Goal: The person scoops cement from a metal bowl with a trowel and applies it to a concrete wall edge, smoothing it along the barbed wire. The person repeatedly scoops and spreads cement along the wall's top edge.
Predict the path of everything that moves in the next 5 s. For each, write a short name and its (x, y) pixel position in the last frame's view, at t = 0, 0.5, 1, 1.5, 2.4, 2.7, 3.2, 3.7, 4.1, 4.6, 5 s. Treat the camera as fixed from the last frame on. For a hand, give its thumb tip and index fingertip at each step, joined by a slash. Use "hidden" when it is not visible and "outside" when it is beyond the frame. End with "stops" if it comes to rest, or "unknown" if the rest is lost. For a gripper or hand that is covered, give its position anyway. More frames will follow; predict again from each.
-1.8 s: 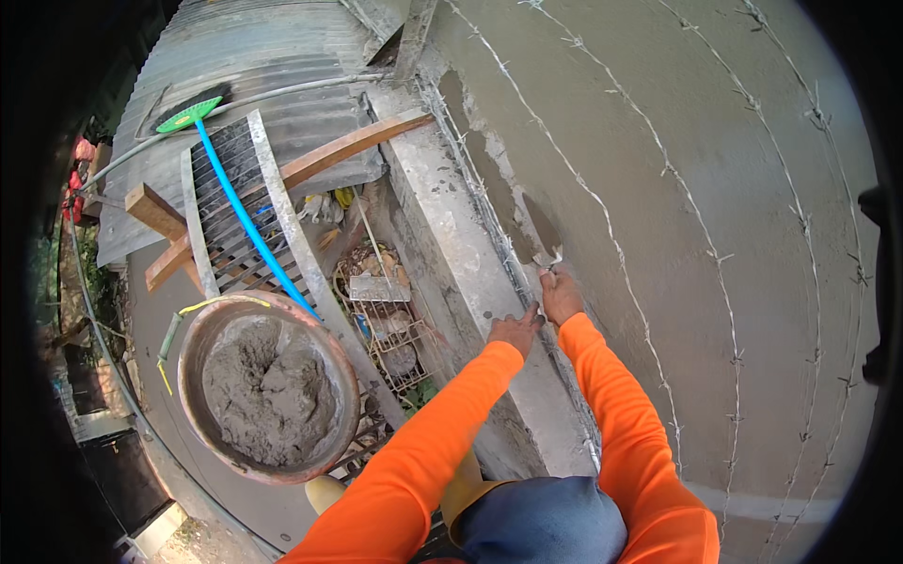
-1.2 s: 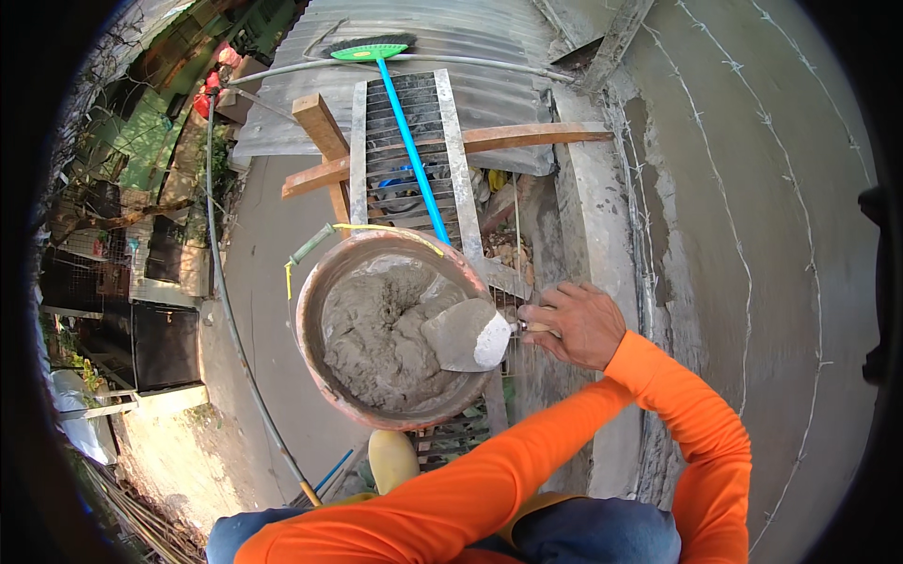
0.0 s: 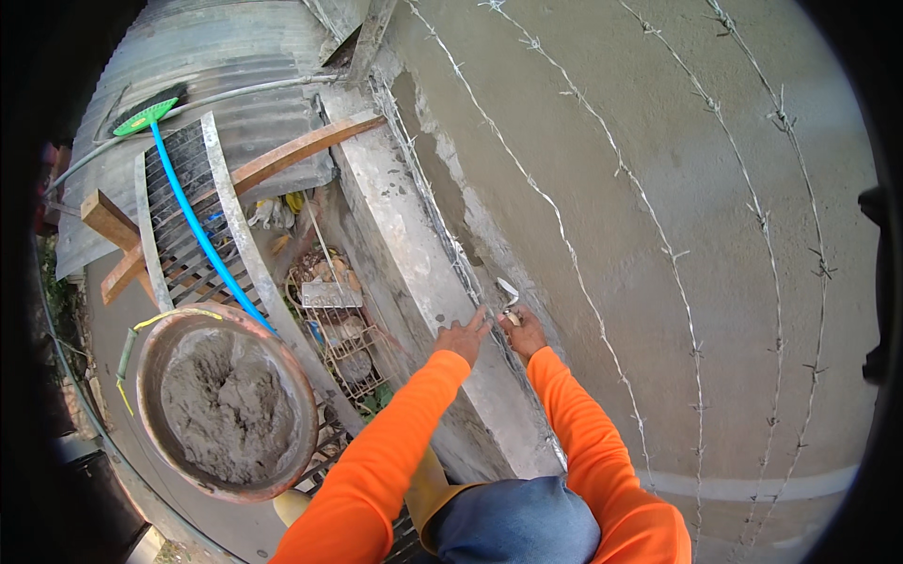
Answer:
metal trowel with wooden handle: (504, 288) (492, 259) (490, 246) (481, 254) (513, 270) (498, 277) (504, 287) (500, 270) (484, 261) (513, 285) (485, 260)
right hand: (499, 317)/(508, 317) (490, 284)/(496, 287) (488, 263)/(491, 272) (476, 268)/(481, 275) (509, 294)/(509, 302) (495, 301)/(501, 304) (494, 307)/(507, 305) (497, 290)/(498, 299) (480, 274)/(481, 287) (509, 311)/(513, 316) (484, 283)/(489, 287)

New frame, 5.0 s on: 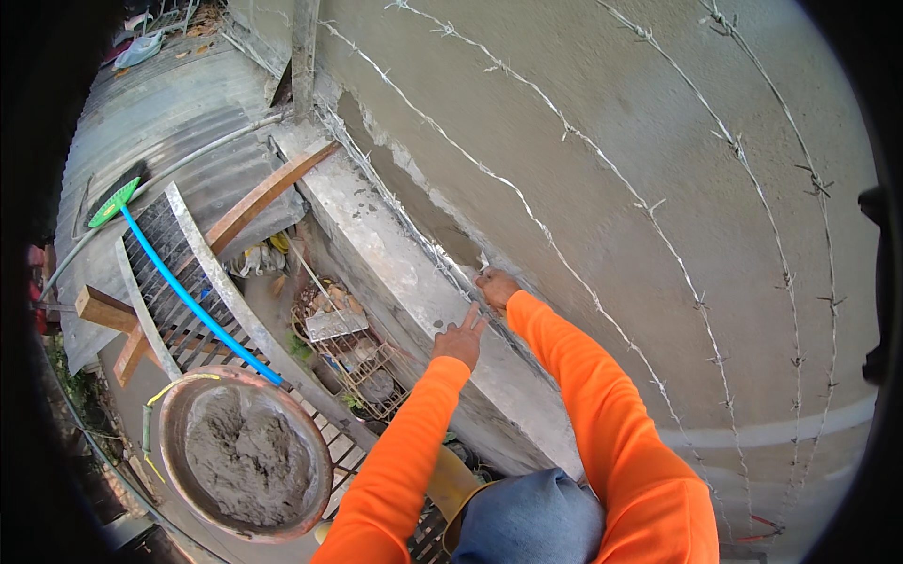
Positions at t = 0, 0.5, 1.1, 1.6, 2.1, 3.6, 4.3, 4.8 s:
metal trowel with wooden handle: (470, 255) (456, 244) (457, 245) (471, 257) (487, 251) (277, 421) (497, 271) (473, 236)
left hand: (463, 350)/(480, 317) (464, 350)/(481, 317) (468, 342)/(483, 318) (472, 342)/(485, 320) (475, 337)/(487, 316) stops
right hand: (474, 279)/(481, 281) (458, 265)/(466, 261) (458, 264)/(467, 269) (474, 277)/(481, 280) (486, 278)/(493, 277) (386, 465)/(361, 440) (505, 297)/(512, 307) (484, 260)/(499, 264)

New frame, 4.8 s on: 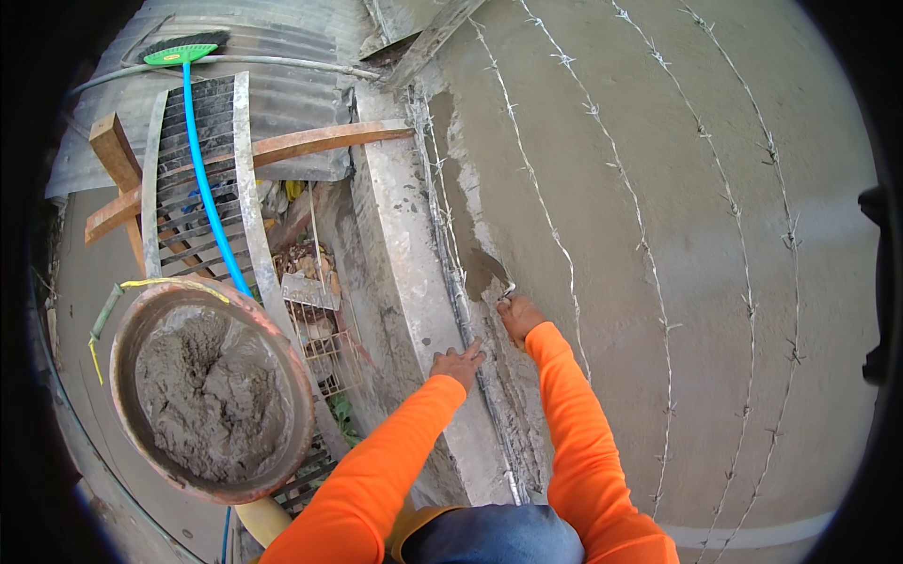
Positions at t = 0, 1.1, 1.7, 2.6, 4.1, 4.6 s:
metal trowel with wooden handle: (497, 279) (491, 270) (486, 274) (511, 325) (506, 287) (413, 334)
left hand: (461, 372)/(479, 356) (465, 370)/(480, 355) (462, 371)/(479, 356) (459, 371)/(477, 356) (461, 366)/(480, 349) (293, 314)/(331, 296)
right hand: (498, 305)/(506, 313) (485, 295)/(496, 291) (486, 286)/(486, 299) (512, 348)/(506, 354) (499, 323)/(501, 317) (449, 411)/(449, 393)

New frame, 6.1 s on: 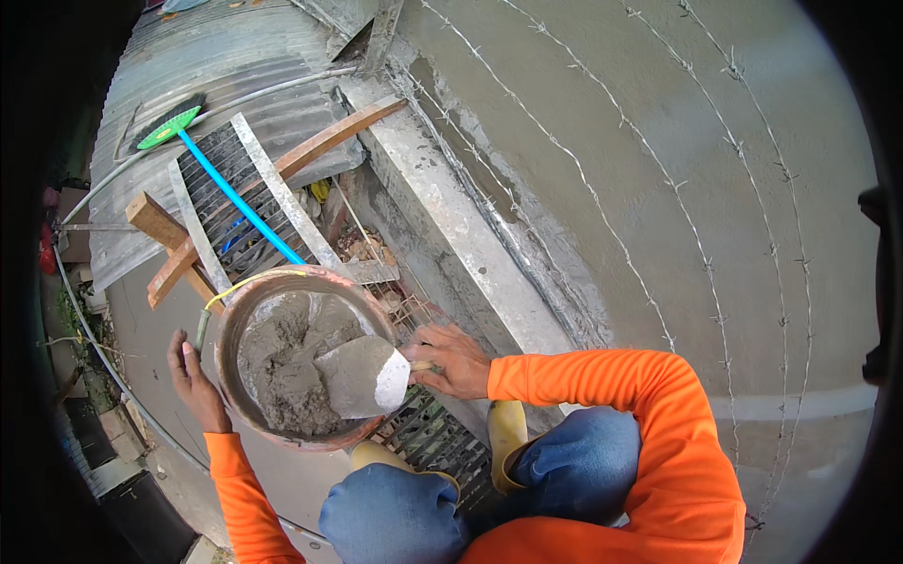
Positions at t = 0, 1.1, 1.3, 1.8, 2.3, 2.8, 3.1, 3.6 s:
metal trowel with wooden handle: (378, 375) (569, 288) (554, 276) (539, 246) (523, 247) (531, 249) (534, 253) (538, 257)
left hand: (182, 345)/(179, 329) (509, 293)/(526, 278) (507, 298)/(526, 280) stops
right hand: (410, 383)/(398, 357) (564, 323)/(575, 317) (551, 309)/(561, 302) (539, 263)/(540, 274) (528, 268)/(527, 277) (534, 270)/(536, 275) (533, 271)/(540, 277) (542, 278)/(547, 278)

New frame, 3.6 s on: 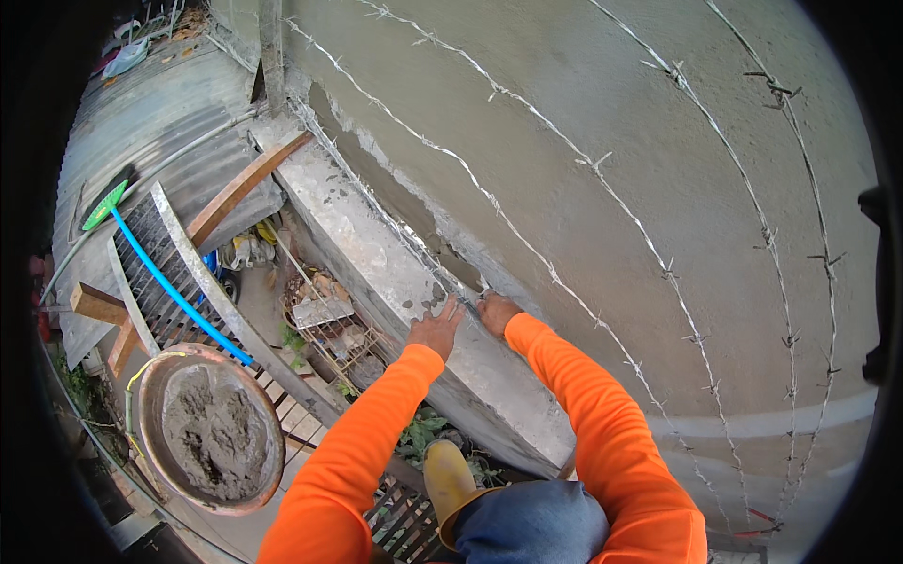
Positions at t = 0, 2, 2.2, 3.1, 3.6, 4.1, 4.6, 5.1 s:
metal trowel with wooden handle: (471, 278) (476, 260) (494, 331) (450, 327) (415, 337) (265, 429) (293, 426) (370, 404)
left hand: (440, 334)/(458, 306) (443, 327)/(466, 300) (394, 331)/(419, 319) (147, 442)/(135, 409) (132, 438)/(132, 413) (142, 434)/(141, 414) (136, 436)/(125, 421) (251, 253)/(276, 225)
right hand: (478, 302)/(488, 299) (485, 297)/(494, 293) (494, 378)/(491, 387) (452, 340)/(450, 355) (437, 370)/(443, 383) (330, 403)/(298, 396) (333, 425)/(315, 405) (402, 430)/(407, 405)

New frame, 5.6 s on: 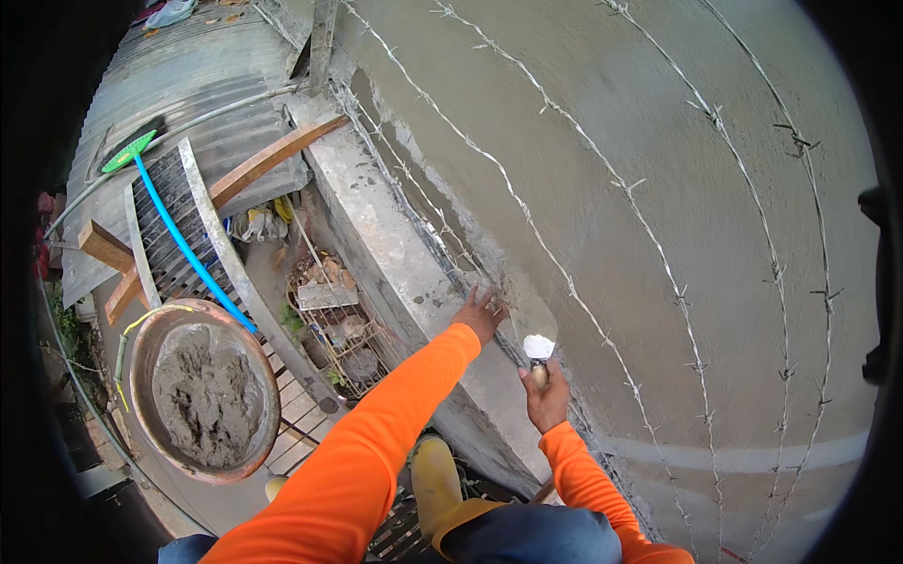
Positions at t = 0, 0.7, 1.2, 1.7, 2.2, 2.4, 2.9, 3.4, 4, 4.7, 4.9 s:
metal trowel with wooden handle: (535, 334) (504, 295) (493, 287) (492, 292) (493, 281) (488, 278) (482, 277) (486, 270) (472, 253) (478, 255) (493, 260)
left hand: (488, 325)/(503, 310) (460, 345)/(487, 321) stops
right hand: (523, 372)/(535, 365) (503, 316)/(506, 326) (494, 316)/(499, 320) (494, 322)/(499, 327) (494, 306)/(504, 304) (490, 305)/(501, 299) (486, 303)/(492, 305) (486, 292)/(495, 291) (473, 274)/(478, 283) (477, 278)/(485, 279) (491, 289)/(499, 287)

